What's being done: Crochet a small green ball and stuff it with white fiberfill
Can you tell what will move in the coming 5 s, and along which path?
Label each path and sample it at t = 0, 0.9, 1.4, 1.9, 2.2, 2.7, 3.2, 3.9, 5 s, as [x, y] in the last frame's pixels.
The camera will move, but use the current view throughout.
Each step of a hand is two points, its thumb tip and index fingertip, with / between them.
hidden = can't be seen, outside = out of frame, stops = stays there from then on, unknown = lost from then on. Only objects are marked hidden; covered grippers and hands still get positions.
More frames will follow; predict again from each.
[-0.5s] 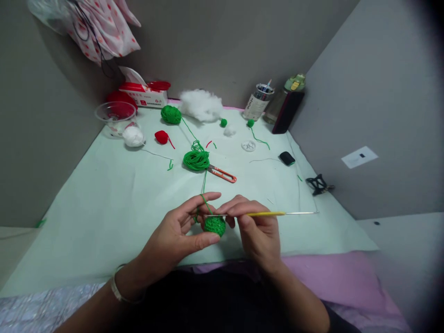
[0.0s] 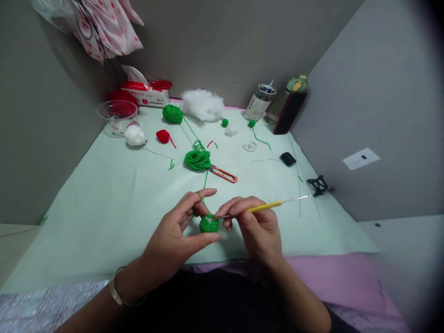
yellow-handled crochet hook: [264, 207] [252, 260] [261, 260] [268, 212] [269, 219] [263, 212] [261, 203] [270, 204] [270, 206]
left hand: [221, 233]/[216, 194] [214, 222]/[211, 192] [215, 226]/[218, 200] [213, 219]/[217, 196] [214, 221]/[210, 192] [218, 226]/[209, 194] [221, 226]/[213, 193] [218, 220]/[215, 194] [216, 219]/[214, 196]
right hand: [241, 211]/[232, 214] [219, 234]/[204, 230] [224, 237]/[214, 229] [243, 215]/[233, 214] [241, 218]/[229, 216] [241, 211]/[232, 211] [244, 206]/[234, 210] [251, 208]/[241, 212] [248, 209]/[236, 212]

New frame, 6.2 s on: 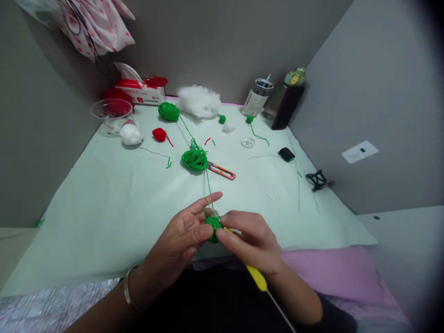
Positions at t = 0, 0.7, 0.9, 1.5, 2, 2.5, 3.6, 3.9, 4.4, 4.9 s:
small green crocheted ball: [214, 228] [197, 221] [199, 220] [213, 221] [212, 220] [209, 222] [209, 222] [207, 220] [209, 228] [211, 227]
yellow-handled crochet hook: [256, 277] [260, 203] [252, 198] [263, 212] [261, 208] [258, 226] [260, 202] [265, 213] [261, 210] [262, 207]
left hand: [219, 224]/[221, 193] [201, 207]/[213, 191] [200, 201]/[217, 196] [213, 214]/[217, 205] [211, 215]/[218, 204] [216, 227]/[202, 175] [215, 225]/[211, 190] [211, 224]/[211, 196] [216, 229]/[211, 193] [213, 227]/[213, 195]
right hand: [219, 235]/[217, 226] [243, 203]/[235, 205] [242, 198]/[234, 204] [234, 204]/[227, 203] [233, 207]/[226, 203] [219, 224]/[212, 214] [242, 209]/[230, 214] [236, 217]/[222, 221] [238, 218]/[225, 223] [243, 214]/[231, 220]

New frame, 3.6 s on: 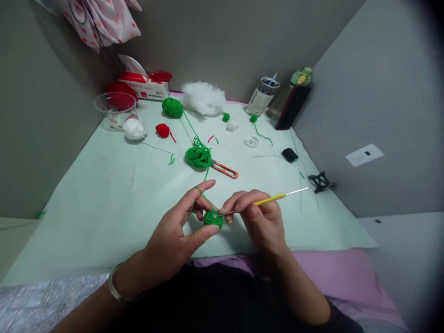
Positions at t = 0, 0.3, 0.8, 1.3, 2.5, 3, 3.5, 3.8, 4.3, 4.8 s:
small green crocheted ball: [213, 219] [211, 217] [213, 225] [214, 224] [218, 229] [209, 215] [207, 215] [208, 216] [208, 218] [218, 218]
yellow-handled crochet hook: [266, 201] [272, 211] [267, 208] [269, 205] [277, 268] [281, 227] [273, 223] [277, 214] [268, 201] [274, 220]
left hand: [219, 221]/[215, 187] [215, 221]/[215, 193] [220, 226]/[216, 190] [217, 224]/[217, 192] [227, 226]/[231, 195] [219, 218]/[206, 177] [218, 215]/[197, 180] [216, 213]/[204, 179] [210, 199]/[221, 194] [223, 225]/[217, 194]
right hand: [248, 206]/[235, 211] [242, 215]/[228, 218] [243, 215]/[231, 220] [248, 212]/[236, 217] [226, 231]/[220, 222] [244, 218]/[235, 217] [241, 216]/[231, 215] [249, 209]/[241, 209] [254, 202]/[243, 209] [240, 212]/[231, 209]

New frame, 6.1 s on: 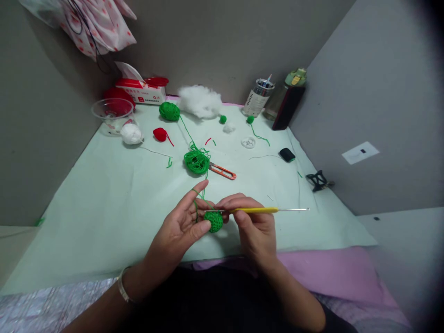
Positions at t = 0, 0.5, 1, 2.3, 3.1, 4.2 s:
small green crocheted ball: [214, 221] [215, 217] [208, 215] stops
yellow-handled crochet hook: [257, 210] [263, 212] [269, 210] [271, 216] [276, 216] [271, 237]
left hand: [213, 217]/[208, 181] [214, 211]/[218, 201] [205, 205]/[212, 202] stops
right hand: [233, 210]/[224, 206] [231, 206]/[226, 202] [239, 205]/[233, 202] [238, 210]/[231, 205] [244, 208]/[239, 205] [233, 218]/[223, 214]

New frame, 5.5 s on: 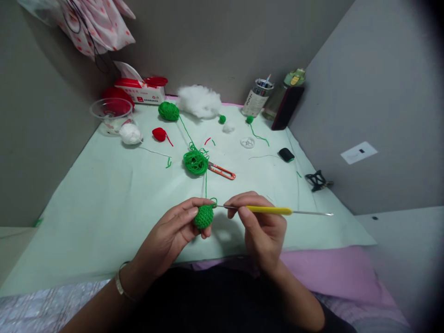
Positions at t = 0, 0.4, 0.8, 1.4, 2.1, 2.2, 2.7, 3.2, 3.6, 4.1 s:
small green crocheted ball: [203, 216] [205, 219] [206, 218] [210, 227] [206, 223] [206, 223] [208, 223] [214, 220] [211, 219] [214, 210]
yellow-handled crochet hook: [271, 210] [271, 212] [271, 220] [265, 223] [276, 210] [276, 212] [276, 223] [257, 212] [256, 222] [251, 199]
left hand: [201, 205]/[213, 204] [202, 206]/[214, 205] [204, 208]/[214, 205] [212, 220]/[220, 212] [203, 215]/[218, 211] [203, 215]/[216, 210] [208, 216]/[216, 210] [219, 227]/[216, 190] [216, 223]/[199, 174] [216, 212]/[199, 168]
right hand: [240, 207]/[233, 206] [238, 208]/[230, 206] [235, 213]/[226, 211] [228, 211]/[221, 207] [244, 207]/[236, 207] [242, 209]/[235, 208] [237, 216]/[228, 212] [231, 214]/[226, 210] [226, 226]/[220, 223] [228, 197]/[220, 195]

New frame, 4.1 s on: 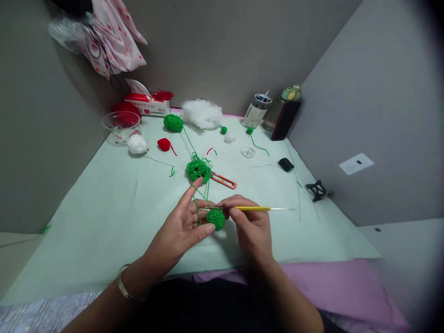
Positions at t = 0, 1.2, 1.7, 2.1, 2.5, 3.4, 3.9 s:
small green crocheted ball: [216, 219] [214, 226] [215, 227] [216, 230] [214, 225] [216, 228] [211, 219]
yellow-handled crochet hook: [250, 209] [239, 261] [256, 217] [255, 236] [267, 228] [256, 223] [268, 221]
left hand: [217, 222]/[201, 178] [218, 208]/[215, 186] [222, 217]/[218, 187] [219, 207]/[218, 190] [218, 208]/[218, 190] [221, 211]/[212, 184] [215, 203]/[216, 189]
right hand: [229, 208]/[222, 205] [222, 222]/[211, 214] [228, 211]/[221, 210] [229, 218]/[219, 212] [233, 216]/[225, 211] [226, 211]/[217, 208] [237, 211]/[227, 204]

